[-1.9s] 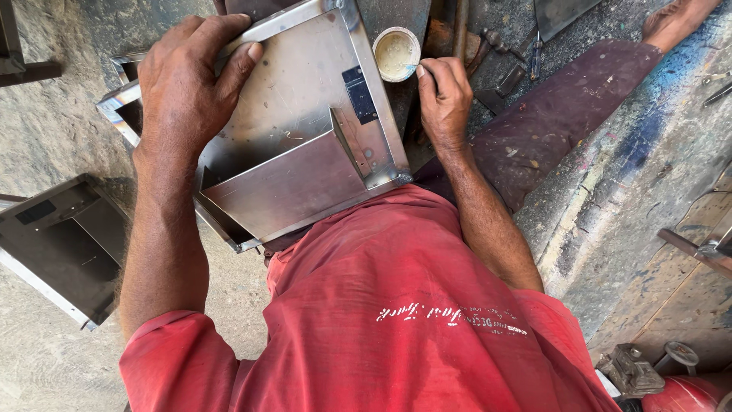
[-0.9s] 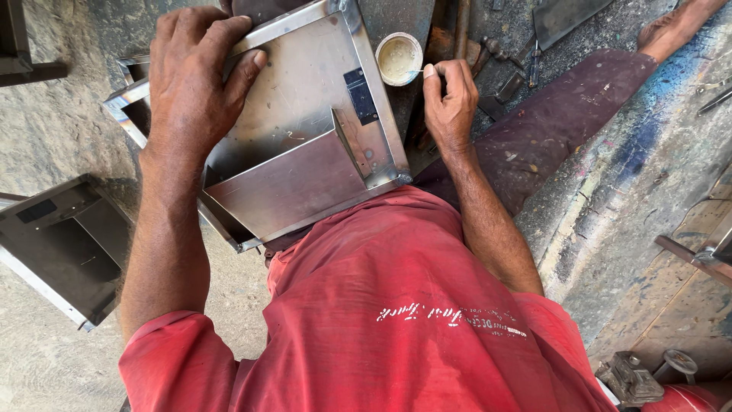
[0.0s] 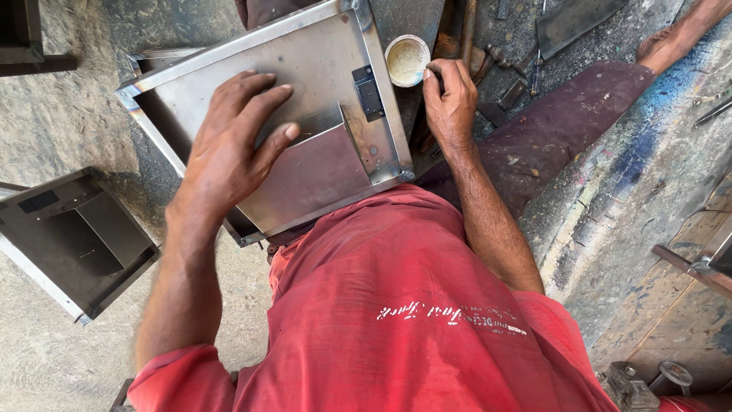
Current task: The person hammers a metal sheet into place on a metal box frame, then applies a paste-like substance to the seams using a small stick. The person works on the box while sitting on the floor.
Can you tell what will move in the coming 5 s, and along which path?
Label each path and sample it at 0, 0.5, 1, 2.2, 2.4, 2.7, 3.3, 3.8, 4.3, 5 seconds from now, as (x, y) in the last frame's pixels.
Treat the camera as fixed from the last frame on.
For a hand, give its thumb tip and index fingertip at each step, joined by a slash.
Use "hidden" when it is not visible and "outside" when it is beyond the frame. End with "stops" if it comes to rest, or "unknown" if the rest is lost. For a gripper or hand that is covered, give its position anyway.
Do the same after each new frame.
steel box frame with pocket: (300, 112) (308, 110) (277, 115) stops
small thin stick: (417, 72) (423, 70) (445, 58) (359, 118) (357, 117) (356, 116) (356, 115) (356, 116) (372, 154) (371, 156)
left hand: (296, 131)/(285, 90) (314, 153)/(300, 98) (324, 191)/(324, 154) unknown
right hand: (429, 71)/(432, 69) (431, 69)/(434, 69) (460, 68)/(462, 69) (374, 125)/(376, 117) (372, 124)/(372, 115) (371, 124)/(370, 115) (369, 122)/(369, 113) (372, 124)/(372, 114) (387, 158)/(388, 154) (382, 160)/(383, 156)

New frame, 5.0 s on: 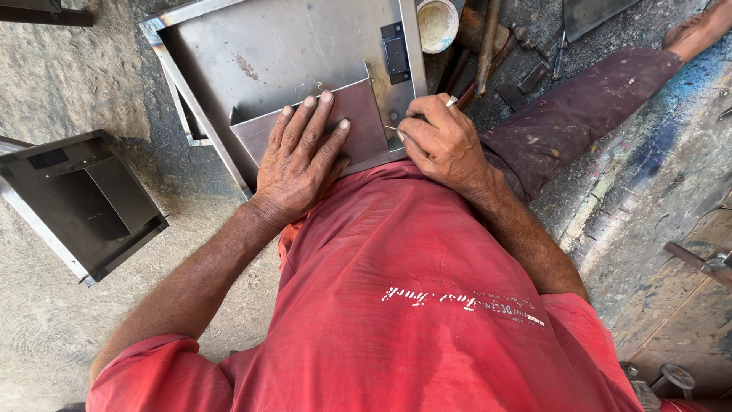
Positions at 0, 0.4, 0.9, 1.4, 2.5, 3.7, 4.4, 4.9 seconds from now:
small thin stick: (392, 128) (391, 126) (390, 128) (391, 127) (444, 45) (439, 44) (470, 27) (478, 6)
right hand: (403, 133)/(405, 128) (400, 132)/(401, 124) (401, 134)/(399, 125) (402, 134)/(400, 124) (453, 50)/(453, 46) (447, 45)/(448, 42) (489, 41)/(489, 34) (503, 22)/(504, 20)

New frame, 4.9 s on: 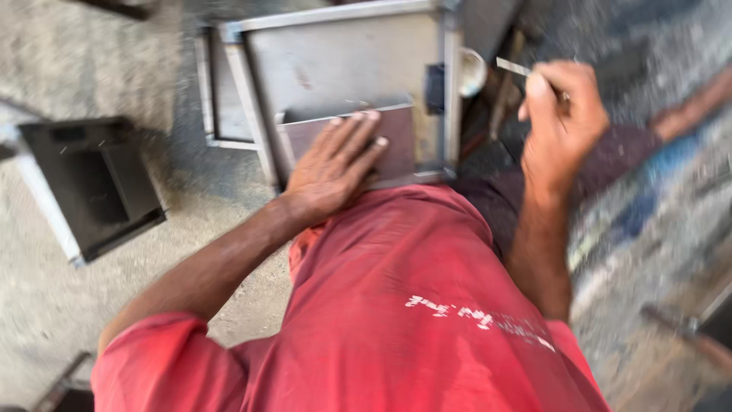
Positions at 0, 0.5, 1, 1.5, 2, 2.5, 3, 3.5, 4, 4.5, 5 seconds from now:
steel box frame with pocket: (345, 97) (344, 54) (362, 26) (379, 27) (379, 24) (379, 23) (375, 28) (363, 39) (373, 33) (362, 47) (351, 54)
small thin stick: (514, 68) (289, 119) (276, 119) (285, 111) (283, 110) (283, 108) hidden hidden hidden hidden hidden
left hand: (373, 177)/(383, 138) (380, 159)/(391, 132) (393, 150)/(400, 126) (395, 142)/(403, 123) (395, 139)/(403, 120) (399, 140)/(410, 115) (399, 137)/(412, 102) (396, 136)/(406, 96) (398, 137)/(408, 106) (398, 135)/(408, 111) (393, 130)/(407, 107)
right hand: (533, 83)/(534, 82) (315, 118)/(301, 109) (288, 117)/(281, 111) (296, 110)/(292, 106) (291, 111)/(289, 104) (287, 106)/(287, 99) (282, 109)/(285, 101) (289, 105)/(286, 97) (284, 112)/(280, 104) (292, 156)/(291, 156) (294, 158)/(297, 152)

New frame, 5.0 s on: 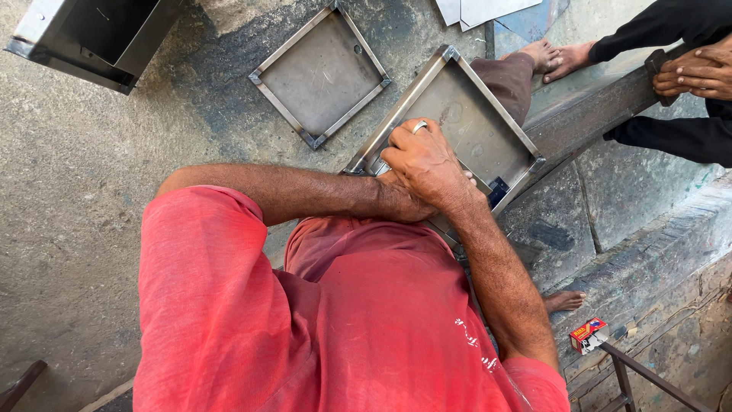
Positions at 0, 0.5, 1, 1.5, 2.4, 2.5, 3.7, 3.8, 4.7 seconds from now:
steel box frame with pocket: (463, 137) (460, 139) (461, 139) (459, 141) (447, 162) stops
small thin stick: hidden hidden hidden hidden (533, 249) (515, 256) (480, 219) (483, 217) (477, 210)
left hand: (451, 201)/(465, 194) (439, 209)/(449, 202) (442, 209)/(452, 202) (440, 206)/(451, 199) (418, 218)/(446, 205) (415, 221)/(442, 208) (469, 184)/(533, 177) (471, 186)/(535, 177) (466, 189)/(531, 173)
right hand: (388, 165)/(391, 162) (386, 173)/(391, 170) (386, 173)/(391, 166) (390, 167)/(391, 161) (544, 258)/(553, 260) (524, 256)/(532, 253) (483, 224)/(484, 223) (484, 223)/(486, 223) (479, 214)/(479, 215)

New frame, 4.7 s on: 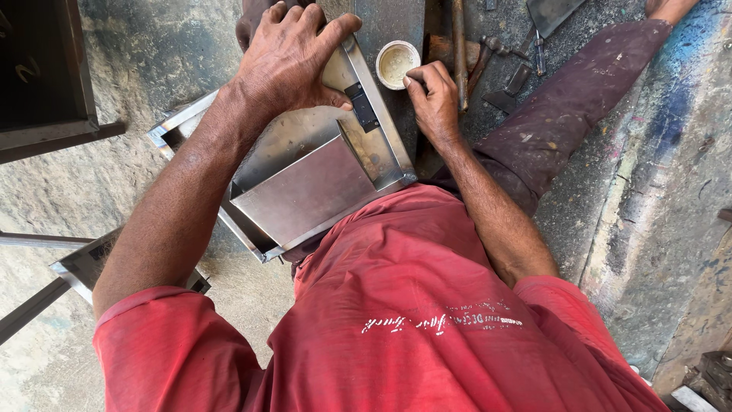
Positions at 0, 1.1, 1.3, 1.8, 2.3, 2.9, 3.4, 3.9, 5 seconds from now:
steel box frame with pocket: (295, 140) (296, 137) (296, 137) (295, 136) (294, 140) (285, 147) (289, 151) hidden (311, 144)
small thin stick: (401, 79) (397, 75) (398, 75) (396, 75) (412, 73) (416, 68) (430, 72) (363, 103) (354, 97)
right hand: (407, 79)/(409, 79) (405, 76)/(406, 75) (405, 77)/(407, 75) (404, 76)/(406, 74) (422, 69)/(431, 74) (425, 66)/(426, 63) (450, 75)/(455, 72) (379, 110)/(377, 105) (363, 97)/(360, 94)

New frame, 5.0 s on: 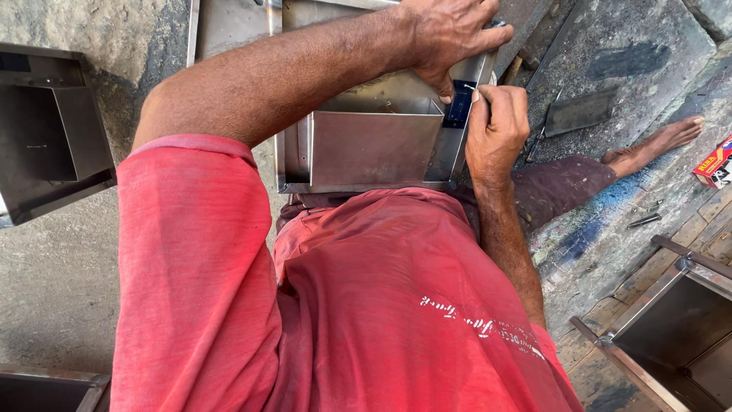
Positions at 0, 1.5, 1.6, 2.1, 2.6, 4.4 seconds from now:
small thin stick: (470, 88) (461, 127) (460, 128) (460, 127) (458, 128) (539, 130)
right hand: (478, 93)/(479, 89) (467, 137)/(473, 131) (465, 138)/(471, 133) (464, 136)/(469, 132) (463, 139)/(467, 132) (547, 147)/(546, 135)

